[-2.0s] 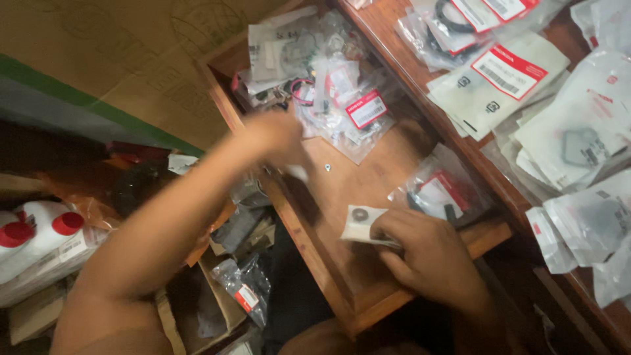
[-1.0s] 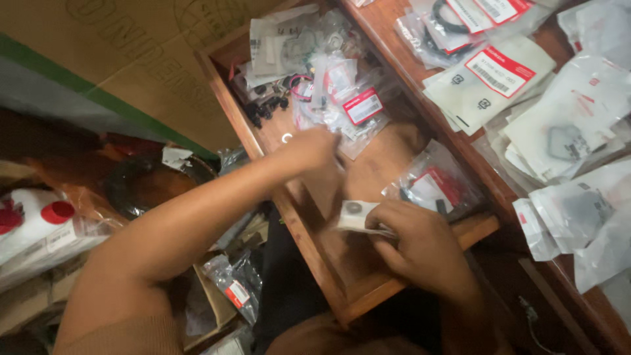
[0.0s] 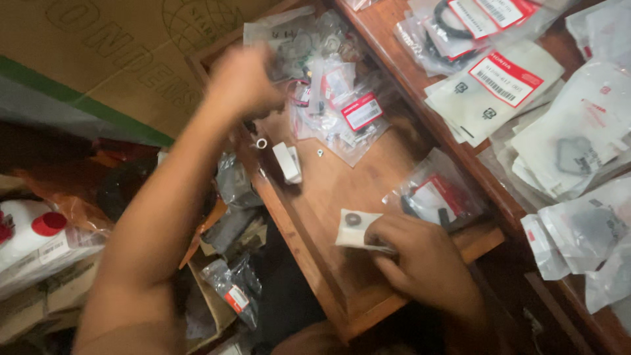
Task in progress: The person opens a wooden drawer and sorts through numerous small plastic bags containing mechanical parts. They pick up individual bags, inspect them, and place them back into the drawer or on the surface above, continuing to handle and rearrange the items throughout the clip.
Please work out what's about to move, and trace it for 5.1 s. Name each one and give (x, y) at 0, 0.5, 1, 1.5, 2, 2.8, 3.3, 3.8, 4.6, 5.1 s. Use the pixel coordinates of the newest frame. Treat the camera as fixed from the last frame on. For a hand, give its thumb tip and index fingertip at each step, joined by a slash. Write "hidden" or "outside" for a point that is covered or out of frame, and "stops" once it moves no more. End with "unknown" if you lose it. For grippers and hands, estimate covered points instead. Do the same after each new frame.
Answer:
stack of small cream seal packets: (362, 230) (359, 228) (360, 233) (362, 241) (364, 238) (361, 236) (351, 247) (355, 242) (359, 244) (360, 247)
clear O-ring bag marked R-1: (281, 37) (296, 39) (295, 47) (294, 65) (274, 55) (316, 164) (301, 145) (297, 135) (251, 66) (227, 68)
bunch of clear parts bags: (282, 57) (291, 55) (286, 74) (276, 116) (264, 91) (331, 163) (324, 148) (330, 137) (259, 90) (255, 101)
left hand: (284, 102)/(268, 65) (270, 44)/(263, 26) unknown
right hand: (379, 257)/(376, 241) (376, 254)/(374, 238) (377, 259)/(374, 241) (380, 264)/(376, 245) (380, 263)/(379, 247) (376, 257)/(374, 242) (370, 271)/(365, 256) (368, 261)/(367, 248) (377, 266)/(374, 251) (376, 267)/(376, 254)

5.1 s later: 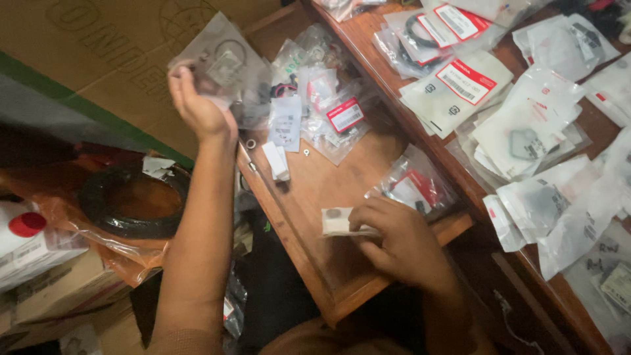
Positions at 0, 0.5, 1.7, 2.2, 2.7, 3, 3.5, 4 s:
stack of small cream seal packets: (345, 223) (354, 214) (375, 237) (415, 213) hidden hidden hidden hidden
clear O-ring bag marked R-1: (223, 65) (248, 77) (266, 102) (311, 164) outside outside outside (539, 173)
left hand: (184, 70)/(193, 65) (210, 68)/(221, 66) (251, 77)/(256, 76) (315, 141)/(319, 133) (597, 185)/(605, 163) outside outside (516, 156)/(523, 138)
right hand: (359, 240)/(359, 228) (362, 224)/(363, 208) (390, 251)/(388, 240) (425, 229)/(424, 205) (416, 226)/(425, 205) (440, 235)/(448, 214) (413, 225)/(418, 209) (385, 218)/(389, 213)

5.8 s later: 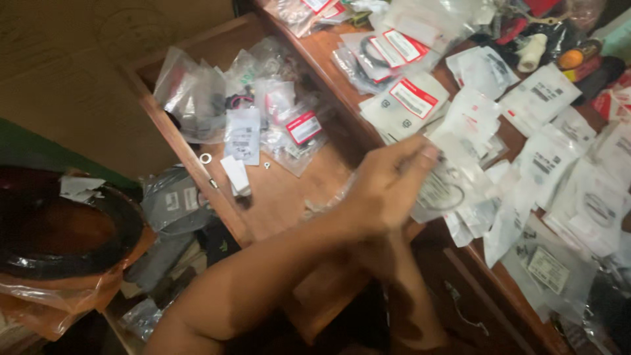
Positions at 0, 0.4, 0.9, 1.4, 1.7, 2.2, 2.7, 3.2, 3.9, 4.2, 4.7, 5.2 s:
stack of small cream seal packets: (320, 209) (316, 218) hidden hidden hidden hidden (372, 232) (379, 232) hidden hidden hidden hidden
clear O-ring bag marked R-1: (444, 184) (452, 205) (419, 224) (528, 200) (622, 175) (604, 200) (604, 200) (604, 200) (620, 196) outside (586, 287) (527, 274)
left hand: (431, 155)/(437, 163) (445, 174)/(440, 185) (433, 179)/(430, 158) (596, 169)/(603, 154) outside outside (524, 146)/(513, 124) (605, 167)/(596, 151) outside outside outside (590, 303)/(610, 275)
right hand: (391, 215)/(384, 196) (398, 206)/(381, 194) (367, 226)/(364, 204) (385, 243)/(380, 221) (397, 252)/(392, 230) (400, 255)/(396, 234) (384, 246)/(380, 230) (386, 250)/(380, 225) (372, 244)/(368, 216) (374, 242)/(380, 218) (390, 251)/(391, 228) (399, 247)/(400, 227)

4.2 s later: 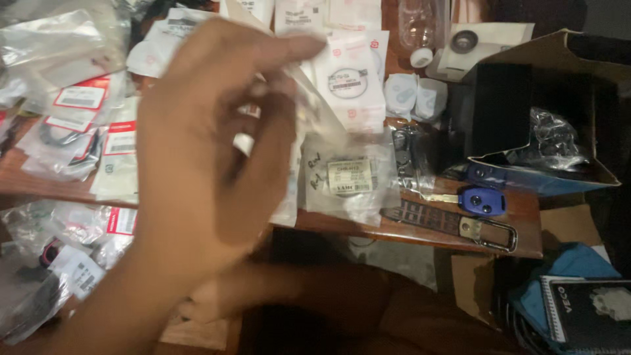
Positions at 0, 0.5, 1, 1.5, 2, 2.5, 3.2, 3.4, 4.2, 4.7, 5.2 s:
small white box: (90, 322) (90, 322) (90, 322) (90, 322) (90, 322) (90, 322) (90, 322) (131, 338) (126, 351) stops
stack of small cream seal packets: hidden hidden hidden (150, 312) (140, 313) (105, 342) (108, 340) (109, 340) (103, 347) (106, 345) outside
clear O-ring bag marked R-1: (311, 104) (375, 174) (354, 186) (353, 165) (369, 161) stops
bunch of clear parts bags: (25, 293) (25, 293) (25, 293) (25, 293) (25, 293) (25, 293) (64, 275) (117, 283) (56, 338) stops
left hand: (276, 109)/(312, 57) (319, 207)/(333, 190) (323, 234)/(320, 193) (336, 205)/(314, 194) (74, 321)/(65, 318) outside (43, 299)/(41, 295) (89, 317)/(87, 306) outside outside outside
right hand: (184, 306)/(169, 284) (192, 308)/(179, 287) (195, 298)/(185, 279) (186, 305)/(177, 290) (143, 325)/(137, 312) (118, 350)/(115, 337) (131, 348)/(123, 337) (129, 348)/(123, 337) (127, 354)/(115, 345) outside/(119, 343) outside/(114, 351)

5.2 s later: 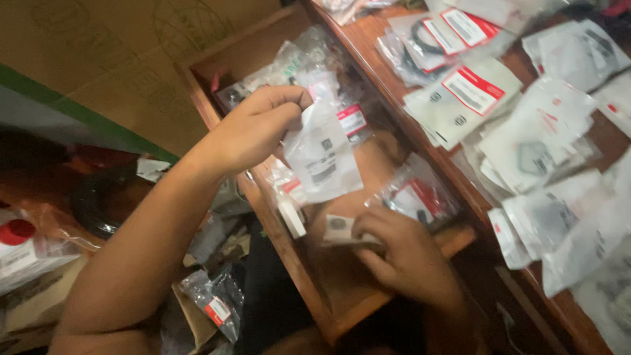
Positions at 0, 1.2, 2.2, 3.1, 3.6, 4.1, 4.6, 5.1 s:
white parts packet with QR code: (323, 158) (347, 204) (345, 206) (347, 203) (348, 203) (347, 204) (349, 207) (348, 217)
small clear bag with red label: hidden (247, 89) (247, 76) (244, 85) (300, 123) stops
pink parts bag with white label: (216, 83) (216, 83) (216, 83) (216, 83) (216, 83) (250, 79) (315, 108) (332, 180)
left hand: (298, 115)/(307, 125) (268, 132)/(264, 109) (244, 46)/(248, 39) (253, 95)/(253, 69) (258, 94)/(254, 89) (251, 84)/(244, 84) (312, 128)/(333, 123) (294, 185)/(377, 142)

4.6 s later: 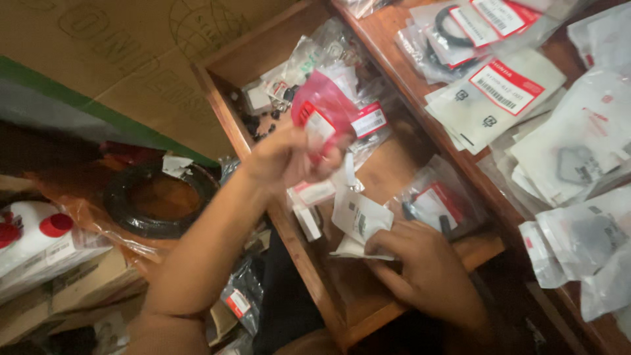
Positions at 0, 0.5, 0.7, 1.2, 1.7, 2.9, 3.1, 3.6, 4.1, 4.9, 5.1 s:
stack of small cream seal packets: (357, 248) (357, 250) (357, 251) (357, 253) (360, 253) (361, 254) (361, 254) (356, 257) (356, 254) (345, 243) (345, 238)
white parts packet with QR code: (361, 217) (359, 227) (363, 226) (368, 239) (380, 231) (368, 221) (369, 222) (364, 225) (364, 220) (351, 216) (355, 211)
pink parts bag with white label: (323, 113) (335, 201) (338, 192) (346, 211) (362, 202) (322, 185) (334, 209) (342, 179) (328, 158) (333, 192) (332, 189)
left hand: (320, 135)/(344, 127) (295, 201)/(389, 152) (298, 190)/(372, 150) (310, 201)/(365, 161) (319, 210)/(363, 168) (314, 183)/(321, 181) (317, 194)/(320, 185) (322, 177)/(322, 160) (310, 164)/(309, 143) (313, 201)/(311, 196) (310, 199)/(311, 196)
right hand: (372, 267)/(375, 251) (371, 270)/(376, 255) (372, 269)/(376, 256) (372, 272)/(375, 259) (374, 273)/(377, 258) (378, 271)/(384, 258) (375, 271)/(379, 258) (371, 274)/(375, 260) (371, 267)/(375, 255) (356, 259)/(360, 247) (359, 254)/(361, 244)

